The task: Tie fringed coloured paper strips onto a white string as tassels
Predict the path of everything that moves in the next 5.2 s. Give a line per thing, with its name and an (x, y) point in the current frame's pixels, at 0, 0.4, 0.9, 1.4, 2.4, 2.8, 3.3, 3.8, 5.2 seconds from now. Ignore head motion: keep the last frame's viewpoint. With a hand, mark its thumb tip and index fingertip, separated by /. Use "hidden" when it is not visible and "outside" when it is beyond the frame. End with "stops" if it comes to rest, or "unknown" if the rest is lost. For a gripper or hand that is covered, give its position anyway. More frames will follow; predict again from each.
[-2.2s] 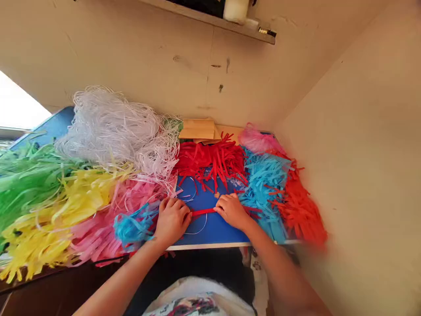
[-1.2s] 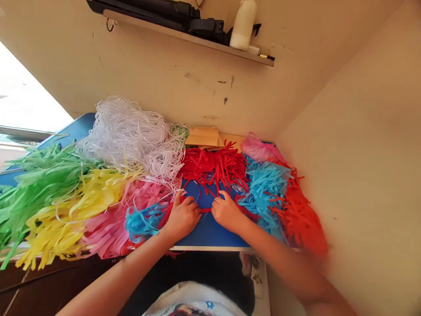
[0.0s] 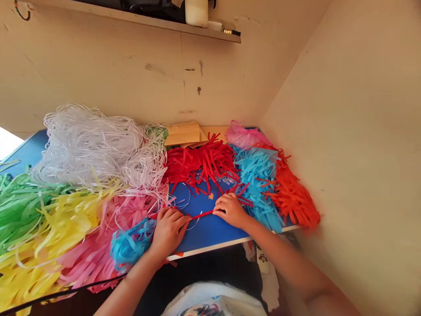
red fringed paper strip: (202, 215) (202, 215) (204, 212) (198, 208) (215, 287) (197, 283) (197, 291) (179, 289) (181, 290)
left hand: (188, 219)/(193, 219) (190, 215)/(190, 219) (198, 216)/(204, 215) (176, 213)/(181, 210) (192, 272)/(203, 265) (198, 262)/(205, 260) (194, 256)/(196, 264) (186, 248)/(189, 245) (187, 262)/(193, 258)
right hand: (212, 211)/(215, 212) (213, 208)/(216, 211) (209, 209)/(212, 213) (215, 250)/(216, 225) (204, 277)/(205, 274) (199, 263)/(202, 253) (233, 187)/(230, 188) (195, 241)/(191, 244) (195, 256)/(191, 255)

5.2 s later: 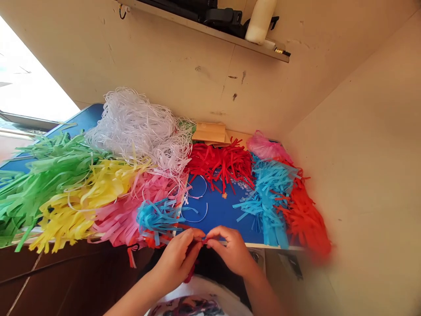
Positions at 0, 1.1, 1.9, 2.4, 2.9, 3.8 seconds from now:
red fringed paper strip: (192, 265) (179, 269) (166, 274) hidden hidden (171, 266)
white string: (203, 217) (200, 218) (185, 230) hidden hidden (178, 219)
left hand: (201, 243)/(206, 242) (193, 238)/(192, 241) (182, 220)/(180, 230) (184, 232)/(184, 228) (185, 231)/(182, 227) (191, 230)/(189, 229)
right hand: (207, 241)/(203, 238) (207, 208)/(210, 208) (192, 226)/(194, 233) unknown

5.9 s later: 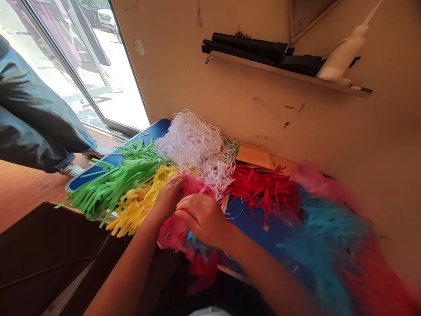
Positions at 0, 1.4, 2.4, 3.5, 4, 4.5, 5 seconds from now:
pink fringed paper strip: (191, 191) (186, 205) (185, 200) (247, 189) (238, 191) (299, 180) (267, 226)
left hand: (181, 188)/(187, 181) (184, 231)/(185, 233) (168, 169)/(168, 168) (242, 186)/(244, 187) (231, 161)/(232, 166) (281, 180)/(285, 181) (257, 230)/(258, 237)

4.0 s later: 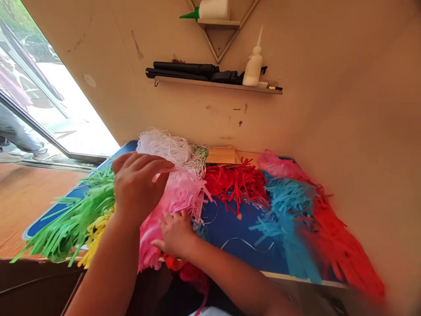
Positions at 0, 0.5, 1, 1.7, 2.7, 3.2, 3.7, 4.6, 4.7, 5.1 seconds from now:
pink fringed paper strip: (181, 189) (221, 169) (235, 215) (228, 222) (229, 223) (233, 222) (231, 221) stops
left hand: (169, 166)/(172, 169) (208, 172)/(211, 172) (226, 221)/(228, 227) (209, 224)/(217, 215) (220, 214)/(215, 219) (223, 215)/(223, 215) (220, 222)/(224, 223) (221, 213)/(217, 219) (221, 213)/(216, 218) (221, 212)/(216, 214)
right hand: (151, 240)/(160, 219) (173, 251)/(171, 239) (295, 209)/(274, 198) (239, 238)/(230, 235) (239, 219)/(241, 224) (244, 218)/(244, 220) (245, 231)/(236, 226) (239, 214)/(241, 219) (239, 214)/(242, 219) (239, 217)/(238, 217)

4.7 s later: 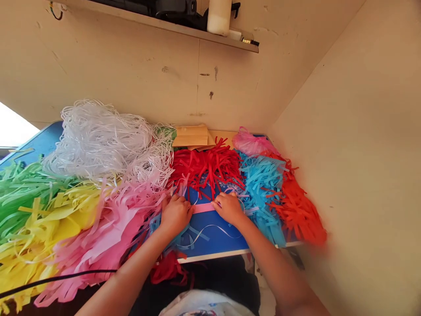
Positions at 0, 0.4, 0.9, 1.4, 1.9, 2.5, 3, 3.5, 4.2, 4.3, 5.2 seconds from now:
pink fringed paper strip: (203, 207) (202, 209) (204, 206) (201, 208) (202, 214) (202, 214) (203, 212) (199, 213) (200, 213) (201, 214) (202, 221)
left hand: (193, 205)/(188, 211) (193, 203)/(188, 206) (194, 211)/(198, 211) (193, 211)/(196, 213) (189, 214)/(191, 216) (187, 212)/(186, 215) (187, 214)/(192, 212) (192, 213)/(195, 213) (190, 215)/(188, 217) (190, 214)/(187, 216) (193, 218)/(198, 218)
right hand: (213, 201)/(216, 206) (213, 205)/(212, 205) (210, 210)/(210, 212) (207, 210)/(205, 209) (215, 213)/(213, 214) (216, 210)/(217, 213) (214, 210)/(213, 211) (204, 212)/(203, 210) (212, 211)/(213, 213) (212, 210)/(214, 212) (209, 222)/(209, 225)

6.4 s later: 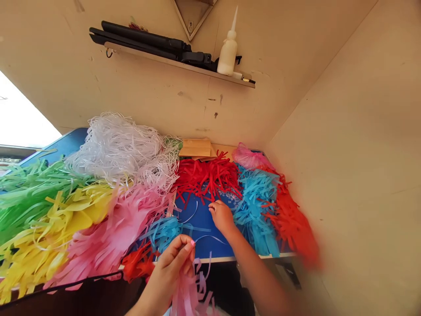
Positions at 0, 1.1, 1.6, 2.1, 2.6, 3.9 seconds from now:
pink fringed paper strip: (188, 283) (191, 270) (192, 271) (191, 277) (190, 280) (200, 271)
left hand: (193, 241)/(194, 248) (197, 250)/(199, 254) (199, 253)/(202, 256) (196, 255)/(199, 256) (199, 259)/(203, 256) (197, 263)/(204, 267)
right hand: (212, 208)/(207, 207) (204, 249)/(203, 250) (205, 251)/(204, 251) (206, 250)/(205, 251) (204, 256)/(207, 257) (203, 265)/(205, 268)

